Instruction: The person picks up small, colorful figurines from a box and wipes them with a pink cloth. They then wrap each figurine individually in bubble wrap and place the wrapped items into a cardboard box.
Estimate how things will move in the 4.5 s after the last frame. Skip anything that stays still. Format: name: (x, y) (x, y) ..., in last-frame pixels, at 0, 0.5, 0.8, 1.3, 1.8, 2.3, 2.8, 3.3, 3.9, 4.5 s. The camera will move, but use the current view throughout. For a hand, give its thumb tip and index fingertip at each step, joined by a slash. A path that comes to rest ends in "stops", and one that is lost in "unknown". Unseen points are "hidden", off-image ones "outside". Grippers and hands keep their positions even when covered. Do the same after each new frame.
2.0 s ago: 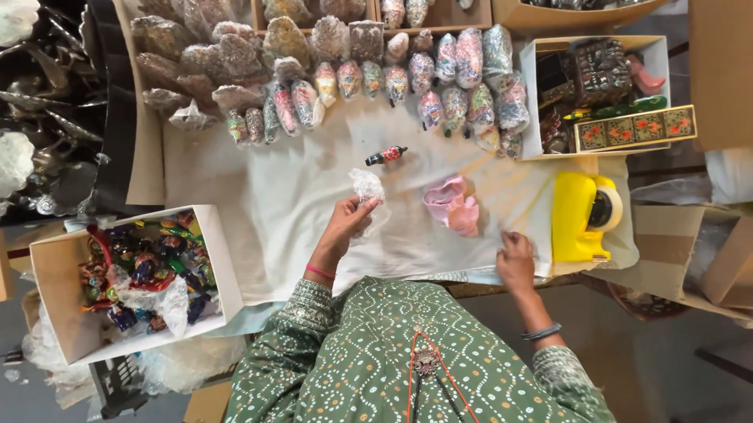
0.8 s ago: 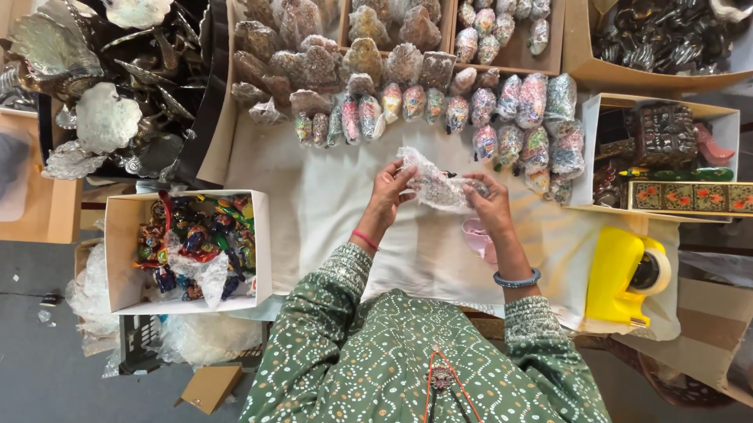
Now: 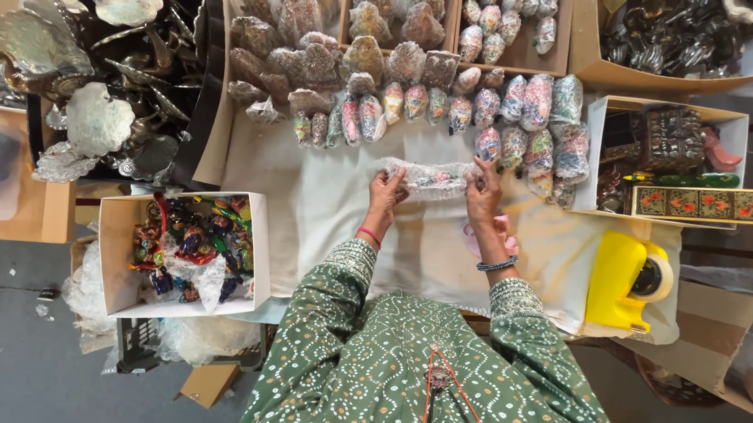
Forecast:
small sheet of bubble wrap: (429, 177) (429, 181) (437, 182) (437, 182) (437, 181) (432, 181) (421, 175) (416, 189) (426, 196) (431, 216)
black and red painted figurine: (440, 179) (441, 183) (444, 182) (442, 181) (442, 180) (434, 181) (437, 179) (424, 209) (430, 217) (420, 218)
left hand: (402, 169)/(399, 170) (435, 191)/(434, 175) (433, 191)/(434, 175) (434, 193)/(436, 178) (430, 190)/(431, 178) (420, 190)/(429, 177) (396, 194)/(383, 177) (436, 220)/(437, 211) (440, 226)/(442, 216) (432, 223)/(435, 216)
right hand: (466, 172)/(475, 156) (465, 175)/(475, 160) (463, 178)/(470, 165) (459, 187)/(460, 171) (451, 190)/(449, 172) (442, 195)/(439, 174) (442, 190)/(447, 176) (434, 215)/(428, 210) (460, 214)/(464, 184) (438, 236)/(428, 221)

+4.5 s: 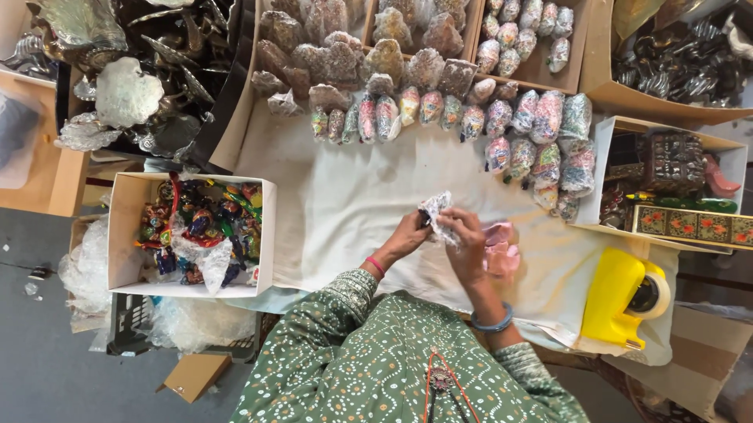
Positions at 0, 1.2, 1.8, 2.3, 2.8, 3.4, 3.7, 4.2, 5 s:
left hand: (438, 224)/(441, 217) (432, 220)/(427, 183) (423, 219)/(421, 181) (435, 235)/(424, 189) (424, 213)/(433, 193) (443, 232)/(448, 197) (434, 226)/(442, 194) (436, 224)/(444, 196) (430, 206)/(436, 193)
right hand: (445, 235)/(436, 219) (435, 222)/(443, 217) (427, 231)/(427, 219) (425, 229)/(424, 217) (435, 237)/(430, 226) (450, 210)/(455, 207) (449, 218)/(454, 213) (448, 209)/(454, 197) (451, 229)/(459, 204)

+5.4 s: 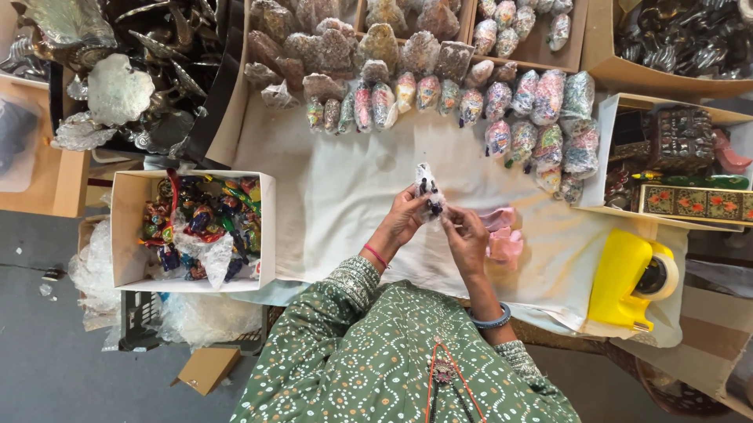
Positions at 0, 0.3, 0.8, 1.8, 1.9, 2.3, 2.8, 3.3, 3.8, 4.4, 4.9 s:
black and red painted figurine: (428, 195) (428, 190) (429, 187) (427, 197) (427, 195) (427, 194) (424, 193) (435, 192) (438, 196) (443, 197) (445, 199)
left hand: (428, 194)/(432, 186) (429, 185)/(429, 177) (429, 183)/(425, 175) (426, 192)/(425, 183) (427, 192)/(425, 183) (428, 193)/(428, 184) (428, 193)/(423, 186) (437, 194)/(437, 186) (439, 200)/(440, 188) (437, 199)/(443, 197) (441, 205)/(446, 201)
right hand: (442, 220)/(447, 205) (444, 214)/(446, 198) (426, 211)/(448, 187) (447, 209)/(449, 208) (447, 208)/(449, 207) (438, 211)/(447, 203) (436, 211)/(437, 204) (440, 212)/(448, 193) (438, 215)/(447, 197) (439, 214)/(447, 207) (437, 217)/(442, 203)

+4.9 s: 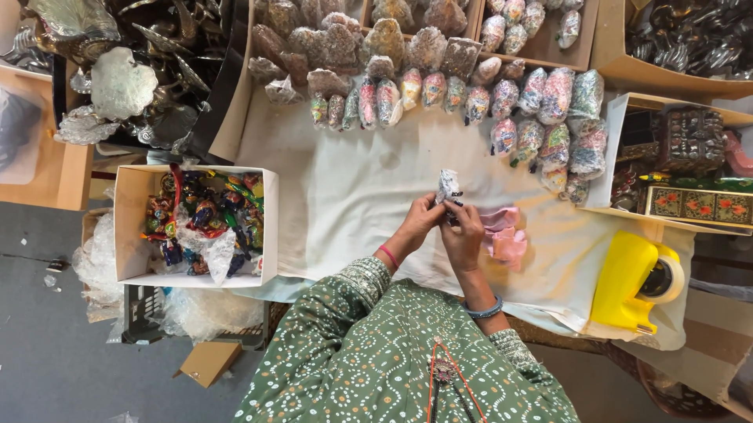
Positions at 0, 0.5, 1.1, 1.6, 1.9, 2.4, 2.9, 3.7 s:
small sheet of bubble wrap: (448, 189) (442, 189) (442, 195) (447, 200) (447, 202) (455, 203) (457, 206) (452, 210)
black and red painted figurine: (451, 197) (445, 198) (442, 203) (444, 207) (446, 208) (452, 208) (454, 210) (448, 214)
left hand: (446, 203)/(452, 199) (446, 202)/(451, 197) (439, 208)/(451, 192) (440, 212)/(452, 203) (442, 216)/(449, 186) (440, 220)/(459, 183) (439, 219)/(464, 187) (444, 223)/(461, 193)
right hand: (442, 216)/(447, 202) (444, 214)/(453, 205) (440, 221)/(447, 212) (460, 199)/(464, 196) (453, 201)/(458, 200) (463, 206)/(469, 199) (467, 206)/(470, 204) (473, 197)/(471, 193)

